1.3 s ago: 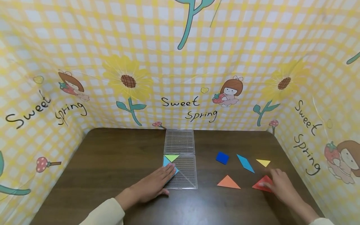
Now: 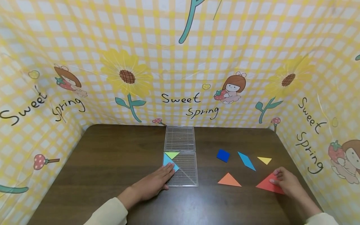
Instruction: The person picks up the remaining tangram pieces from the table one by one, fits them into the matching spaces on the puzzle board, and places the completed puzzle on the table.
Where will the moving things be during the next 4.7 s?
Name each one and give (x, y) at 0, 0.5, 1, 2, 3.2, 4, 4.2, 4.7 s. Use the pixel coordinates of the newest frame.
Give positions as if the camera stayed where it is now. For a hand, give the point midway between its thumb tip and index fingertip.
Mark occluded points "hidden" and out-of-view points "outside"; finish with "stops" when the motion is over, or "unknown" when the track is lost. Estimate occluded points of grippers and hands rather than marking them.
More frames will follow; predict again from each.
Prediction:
large red triangle tangram piece: (271, 184) (272, 186) (269, 175) (255, 164) (237, 155) (225, 153) (222, 153) (215, 155)
right hand: (264, 176) (265, 176) (263, 169) (252, 157) (233, 148) (220, 146) (217, 145) (210, 147)

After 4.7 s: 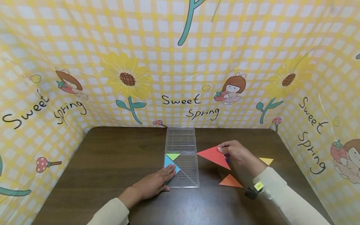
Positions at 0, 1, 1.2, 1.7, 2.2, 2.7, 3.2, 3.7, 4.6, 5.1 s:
large red triangle tangram piece: (216, 156) (201, 161) (198, 163) (192, 170) (187, 174) (183, 179) (182, 181) stops
right hand: (211, 148) (197, 152) (194, 154) (187, 160) (182, 165) (178, 169) (177, 170) (175, 171) stops

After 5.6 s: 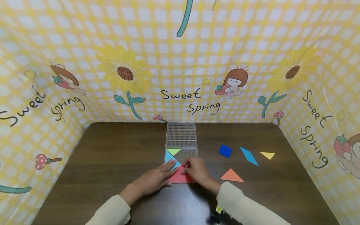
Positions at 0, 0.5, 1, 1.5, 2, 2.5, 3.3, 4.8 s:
light blue parallelogram tangram piece: (249, 156) (249, 156) (249, 156) (249, 156) (249, 156) (249, 156) (247, 154) (235, 146)
right hand: (176, 167) (184, 160) (199, 158) (220, 161) (232, 159) (241, 156) (242, 155) (229, 140)

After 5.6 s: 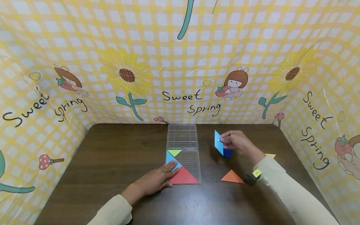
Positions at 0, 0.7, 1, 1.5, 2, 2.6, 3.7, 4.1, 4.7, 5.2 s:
light blue parallelogram tangram piece: (219, 142) (203, 148) (199, 153) (194, 163) (194, 167) stops
right hand: (213, 138) (197, 143) (193, 148) (190, 157) (189, 162) (189, 164) (187, 165) (187, 167) (188, 169) (190, 166)

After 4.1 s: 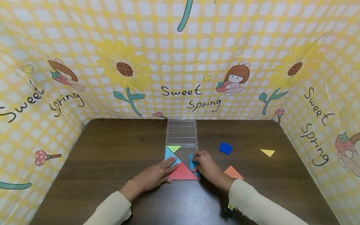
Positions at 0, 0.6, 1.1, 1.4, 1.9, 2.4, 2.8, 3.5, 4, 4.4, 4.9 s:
dark blue square tangram piece: (226, 148) (226, 148) (226, 148) (226, 148) (226, 148) (223, 147) (223, 149) (221, 138) (215, 132) (208, 131) (199, 132)
right hand: (186, 163) (187, 165) (189, 162) (198, 153) (215, 144) (216, 146) (218, 142) (217, 133) (212, 127) (204, 127) (196, 127)

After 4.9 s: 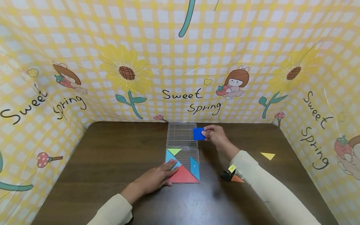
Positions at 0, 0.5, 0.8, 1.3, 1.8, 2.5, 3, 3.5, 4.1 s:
dark blue square tangram piece: (199, 134) (191, 141) (188, 145) (182, 153) stops
right hand: (197, 130) (188, 135) (184, 139) (177, 148) (176, 150) (178, 150) (177, 152) (179, 147) (211, 143)

